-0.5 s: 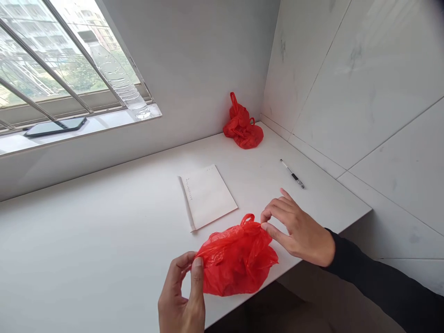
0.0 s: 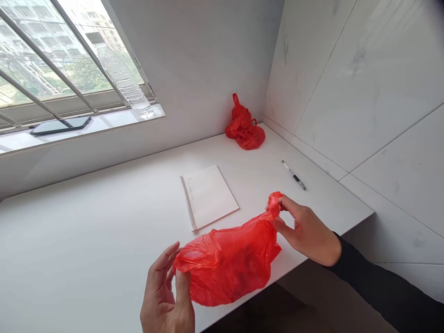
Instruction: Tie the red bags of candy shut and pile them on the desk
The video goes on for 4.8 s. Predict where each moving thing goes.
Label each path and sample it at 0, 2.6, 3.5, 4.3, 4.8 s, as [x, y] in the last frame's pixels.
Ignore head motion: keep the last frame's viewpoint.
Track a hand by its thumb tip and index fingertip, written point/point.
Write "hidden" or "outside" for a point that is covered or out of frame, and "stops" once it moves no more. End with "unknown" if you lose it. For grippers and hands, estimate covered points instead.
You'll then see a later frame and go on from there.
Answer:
red plastic bag of candy: [229, 262] [217, 287] [222, 294] [222, 291] [230, 292]
left hand: [188, 257]/[179, 245] [188, 289]/[189, 292] [188, 291]/[179, 265] [181, 304]/[180, 281] [193, 301]/[192, 293]
right hand: [268, 213]/[271, 218] [254, 275]/[246, 276] [266, 271]/[260, 280] [251, 259]/[242, 261] [271, 257]/[268, 267]

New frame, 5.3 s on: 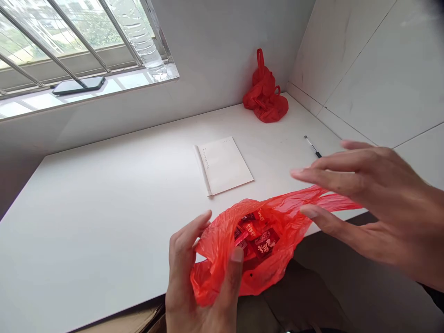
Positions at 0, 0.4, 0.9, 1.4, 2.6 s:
red plastic bag of candy: [250, 245] [256, 254] [317, 252] [315, 255] [263, 248]
left hand: [235, 241]/[210, 218] [192, 241]/[202, 259] [183, 252]/[207, 245] [348, 255]/[327, 232] [226, 199]/[252, 210]
right hand: [317, 206]/[299, 175] [343, 214]/[328, 175] [392, 187]/[392, 171] unknown

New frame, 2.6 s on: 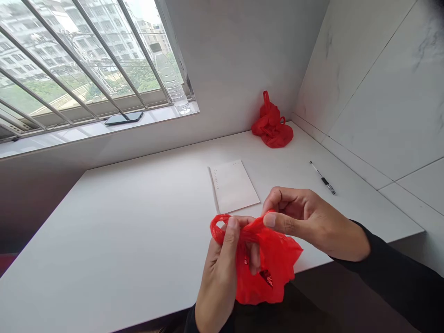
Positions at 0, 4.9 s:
red plastic bag of candy: [265, 264] [247, 253]
left hand: [236, 219]/[258, 230] [203, 245]/[205, 247]
right hand: [263, 231]/[269, 227] [271, 231]/[254, 234]

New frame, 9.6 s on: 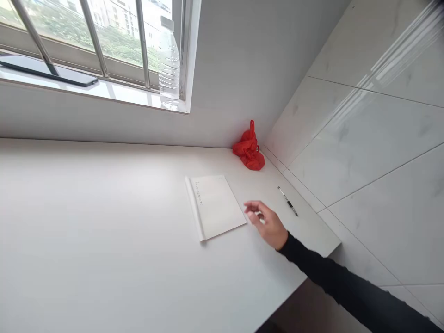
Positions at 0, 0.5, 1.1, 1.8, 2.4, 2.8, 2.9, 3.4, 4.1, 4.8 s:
red plastic bag of candy: [250, 152] [250, 152] [292, 263] [288, 273] [274, 275] [286, 274] [289, 272] [289, 276] [266, 279] [263, 285]
right hand: [250, 212]/[245, 207] [254, 179]/[255, 173] [304, 231]/[294, 224] [302, 245]/[295, 249] [305, 244]/[300, 233] [331, 240]/[332, 220] [341, 255]/[347, 236] [310, 290]/[301, 301] [272, 267]/[257, 261] [262, 277]/[257, 271]

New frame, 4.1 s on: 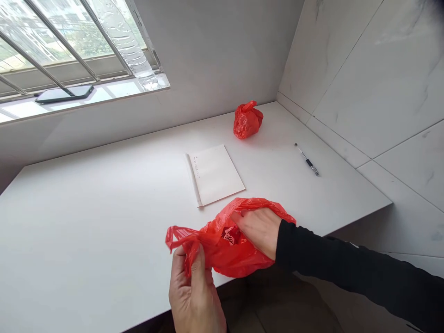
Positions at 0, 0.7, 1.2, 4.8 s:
red plastic bag of candy: [234, 240] [228, 245] [229, 247] [245, 249]
left hand: [202, 242]/[200, 240] [201, 234]/[205, 235] [202, 233]/[209, 236] [219, 240]/[213, 231]
right hand: [252, 230]/[240, 224] [236, 238]/[235, 233] [248, 238]/[238, 228] unknown

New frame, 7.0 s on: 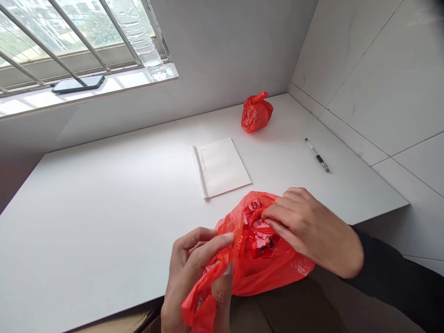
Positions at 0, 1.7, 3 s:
red plastic bag of candy: [255, 248] hidden [200, 214]

